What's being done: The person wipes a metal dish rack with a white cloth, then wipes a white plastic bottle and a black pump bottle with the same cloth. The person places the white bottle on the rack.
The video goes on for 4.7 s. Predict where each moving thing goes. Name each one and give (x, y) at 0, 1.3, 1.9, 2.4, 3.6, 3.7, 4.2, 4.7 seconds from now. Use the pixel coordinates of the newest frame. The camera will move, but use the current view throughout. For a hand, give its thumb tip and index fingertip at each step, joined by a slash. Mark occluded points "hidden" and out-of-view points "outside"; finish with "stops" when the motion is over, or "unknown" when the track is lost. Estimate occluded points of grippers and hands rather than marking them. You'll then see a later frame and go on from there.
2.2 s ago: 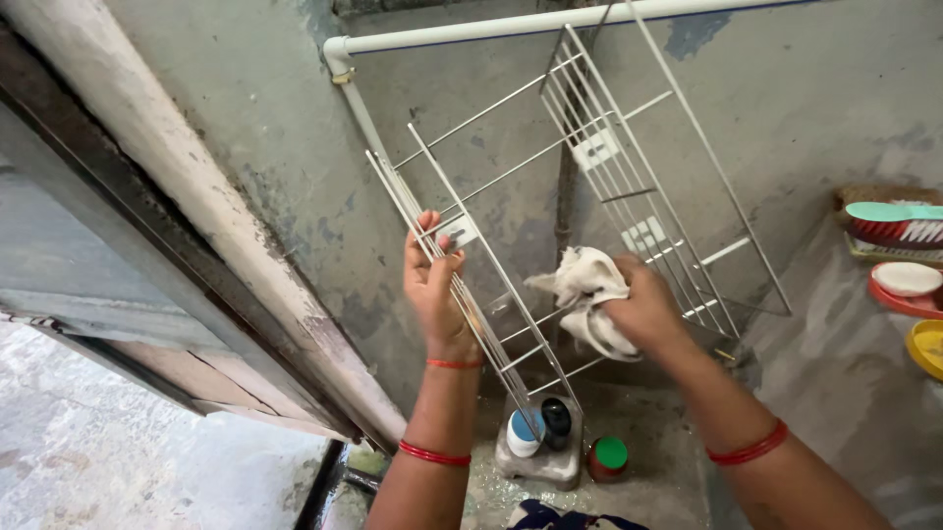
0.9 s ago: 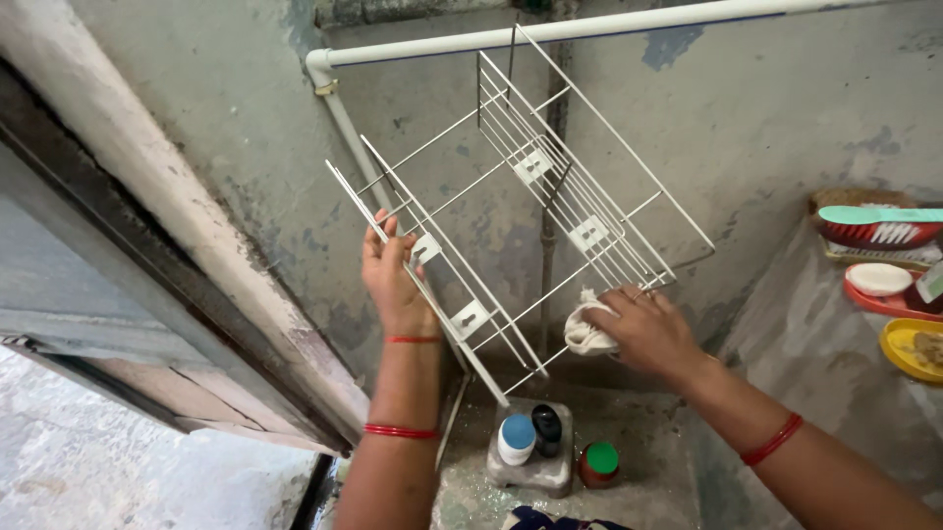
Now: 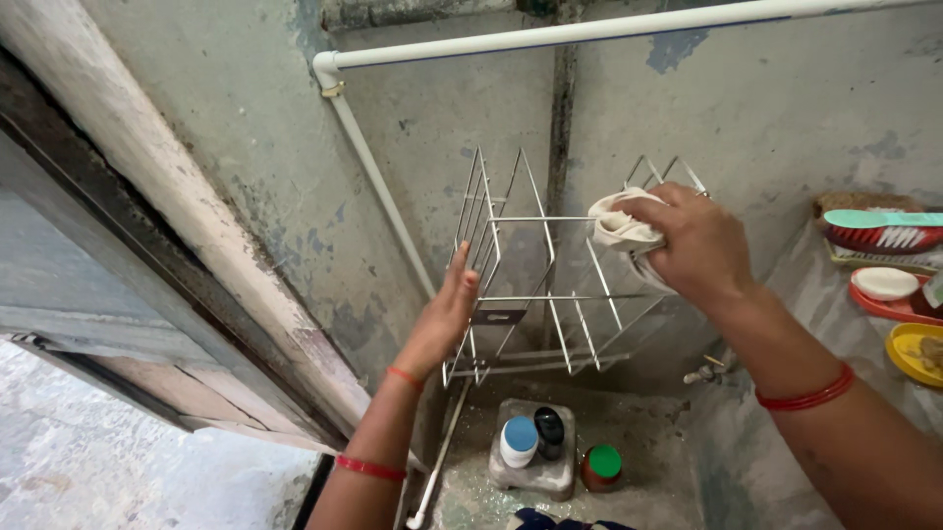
metal wire rack: (560, 265) (561, 278) (558, 294) (573, 335) (534, 239) (537, 240) (576, 263) (593, 259)
white cloth: (626, 228) (540, 305) (546, 305) (616, 276) (605, 320) (603, 322) (555, 303) (581, 337)
left hand: (470, 275)/(460, 244) (500, 268)/(497, 285) (482, 278)/(485, 291) (505, 309)/(439, 260) (472, 294)/(458, 261) (472, 293)/(458, 259) (512, 313)/(502, 275) (516, 306)/(507, 270)
right hand: (629, 233)/(613, 208) (554, 320)/(551, 286) (543, 324)/(547, 284) (609, 263)/(611, 247) (609, 338)/(592, 299) (616, 332)/(595, 300) (550, 301)/(541, 287) (566, 328)/(553, 314)

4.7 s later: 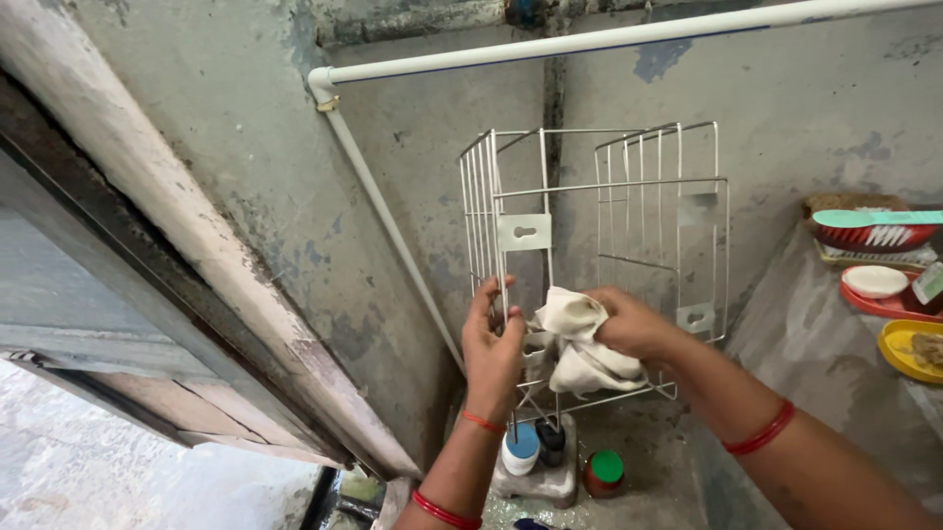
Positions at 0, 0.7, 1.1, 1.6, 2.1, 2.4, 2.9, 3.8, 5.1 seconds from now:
metal wire rack: (592, 265) (603, 261) (611, 259) (592, 258) (612, 264) (601, 270) (578, 266) (554, 240) (527, 265)
white cloth: (584, 343) (574, 327) (599, 313) (593, 313) (575, 329) (643, 256) (609, 302) (534, 348) (663, 259)
left hand: (518, 314)/(508, 279) (515, 320)/(508, 278) (521, 321)/(516, 278) (511, 312)/(500, 276) (521, 317)/(515, 277) (513, 314)/(503, 276) (510, 318)/(498, 281) (490, 293)/(478, 258) (467, 321)/(452, 287)
right hand: (568, 334)/(554, 321) (570, 316)/(569, 288) (594, 305)/(580, 291) (596, 307)/(588, 274) (568, 303)/(561, 299) (642, 234)/(634, 212) (612, 293)/(601, 276) (549, 376)/(538, 329) (665, 258)/(667, 223)

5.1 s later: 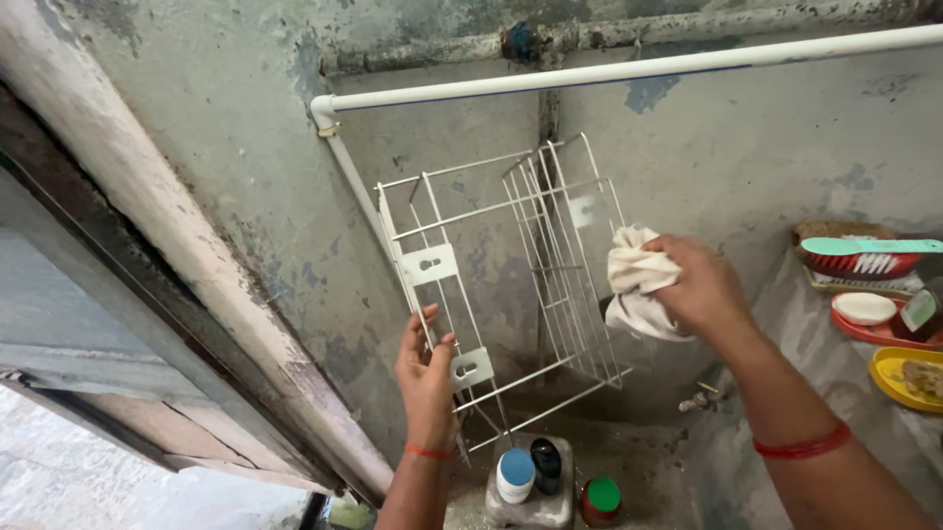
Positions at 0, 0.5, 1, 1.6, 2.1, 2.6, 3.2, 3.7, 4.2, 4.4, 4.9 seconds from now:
metal wire rack: (508, 287) (485, 246) (495, 241) (568, 331) (555, 361) (571, 355) (604, 342) (608, 335) (565, 365) (548, 359) (531, 350)
white cloth: (642, 283) (592, 303) (581, 342) (597, 304) (586, 316) (569, 316) (532, 337) (541, 334) (649, 255) (614, 302) (643, 262)
left hand: (448, 342)/(434, 308) (437, 315)/(415, 287) (435, 302)/(415, 269) (430, 287)/(461, 299) (478, 325)/(439, 286) (482, 332)/(485, 321) (494, 343)/(502, 320) (500, 345)/(504, 334) (467, 360)/(470, 351) (465, 357)/(466, 346) (435, 349)/(435, 342)
right hand: (644, 282)/(647, 247) (589, 316)/(592, 277) (610, 352)/(577, 330) (602, 314)/(591, 287) (587, 322)/(577, 293) (569, 330)/(558, 300) (545, 357)/(521, 331) (548, 347)/(527, 323) (666, 259)/(646, 231) (615, 309)/(611, 274) (660, 266)/(645, 225)

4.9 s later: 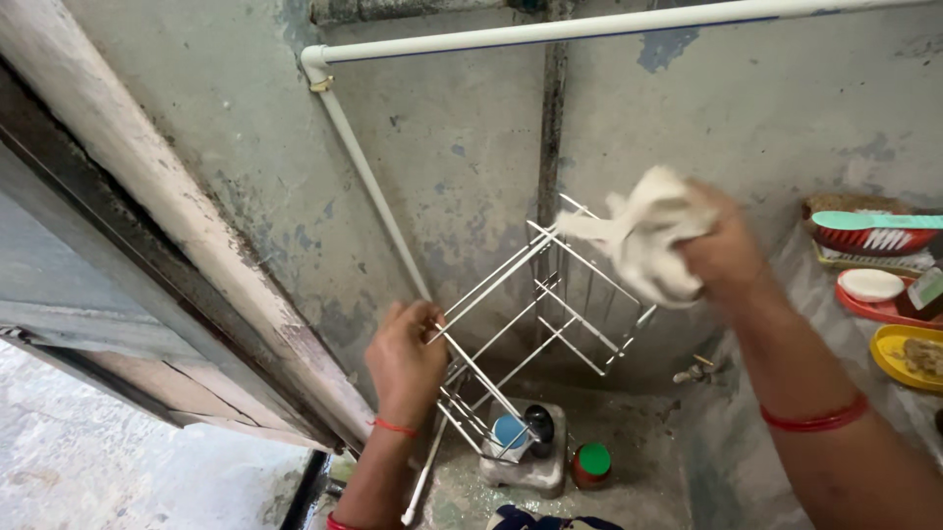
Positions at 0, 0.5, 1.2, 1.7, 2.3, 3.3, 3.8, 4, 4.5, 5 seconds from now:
metal wire rack: (533, 324) (537, 317) (530, 248) (552, 206) (530, 187) (561, 301) (559, 307) (564, 352) (597, 378) (577, 368)
white cloth: (651, 236) (707, 258) (704, 194) (680, 225) (693, 129) (600, 225) (585, 301) (654, 310) (513, 314) (651, 320)
left hand: (435, 321)/(436, 314) (404, 350)/(406, 340) (280, 203)/(267, 164) (515, 297)/(430, 206) (492, 338)/(439, 262) (471, 238)/(450, 234) (439, 243)/(445, 241) (443, 266)/(461, 273) (467, 292)/(482, 287) (446, 299)/(460, 291)
right hand: (669, 240)/(655, 197) (717, 267)/(694, 223) (694, 182)/(691, 166) (679, 209)/(678, 196) (710, 139)/(704, 95) (591, 230)/(593, 200) (580, 315)/(569, 278) (649, 304)/(620, 275) (524, 328)/(493, 292) (670, 332)/(631, 305)

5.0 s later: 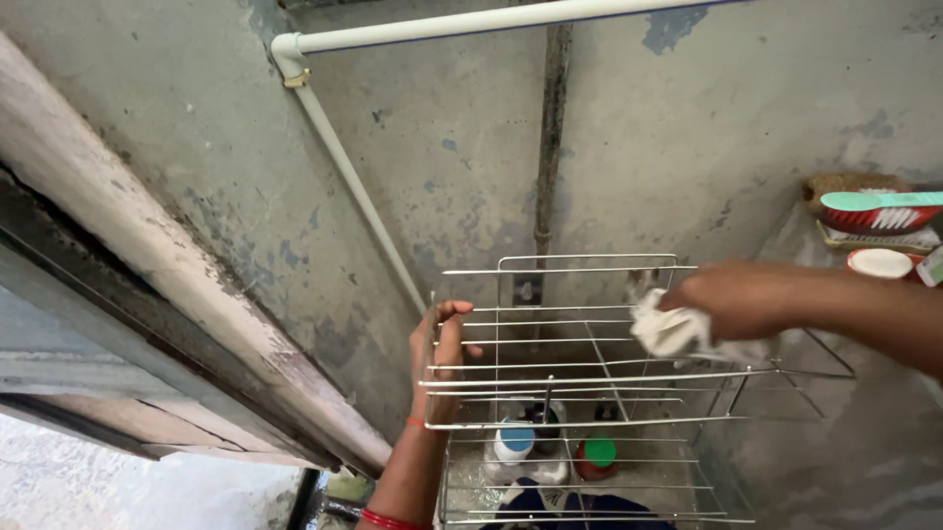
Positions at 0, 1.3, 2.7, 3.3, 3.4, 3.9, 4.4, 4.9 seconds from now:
metal wire rack: (604, 383) (595, 394) (605, 392) (544, 377) (539, 380) (522, 395) (517, 394) (551, 385)
white cloth: (681, 327) (593, 336) (512, 276) (542, 294) (482, 310) (480, 329) (510, 331) (633, 320)
left hand: (455, 315)/(468, 305) (455, 325)/(471, 319) (471, 311)/(484, 310) (414, 314)/(425, 320) (411, 316)/(423, 319) (403, 319)/(416, 324) (395, 322)/(408, 326) (408, 321)/(421, 321)
right hand: (705, 339)/(656, 311) (607, 321)/(588, 282) (531, 301)/(509, 293) (550, 318)/(518, 280) (492, 334)/(460, 306) (500, 341)/(469, 324) (513, 350)/(486, 324) (621, 336)/(614, 320)

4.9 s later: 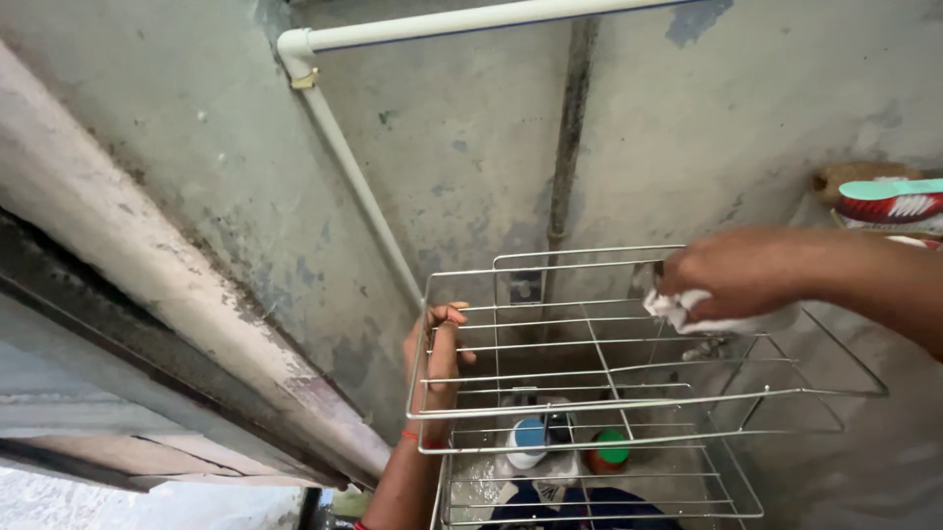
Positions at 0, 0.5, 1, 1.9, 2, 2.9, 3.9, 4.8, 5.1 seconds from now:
metal wire rack: (611, 383) (630, 372) (652, 376) (627, 385) (624, 386) (587, 398) (575, 258) outside outside
white cloth: (700, 309) (698, 270) (597, 323) (683, 321) (689, 278) (678, 275) (778, 190) outside outside
left hand: (448, 321)/(461, 321) (475, 321)/(484, 322) (511, 311)/(518, 312) (502, 314)/(500, 319) (502, 319)/(500, 321) (476, 330)/(480, 339) (399, 169)/(406, 179) (536, 11)/outside outside
right hand: (690, 328)/(675, 310) (713, 297)/(666, 283) (606, 342)/(564, 328) (692, 335)/(654, 335) (686, 294)/(651, 287) (682, 302)/(671, 262) (786, 180)/(772, 155) outside outside

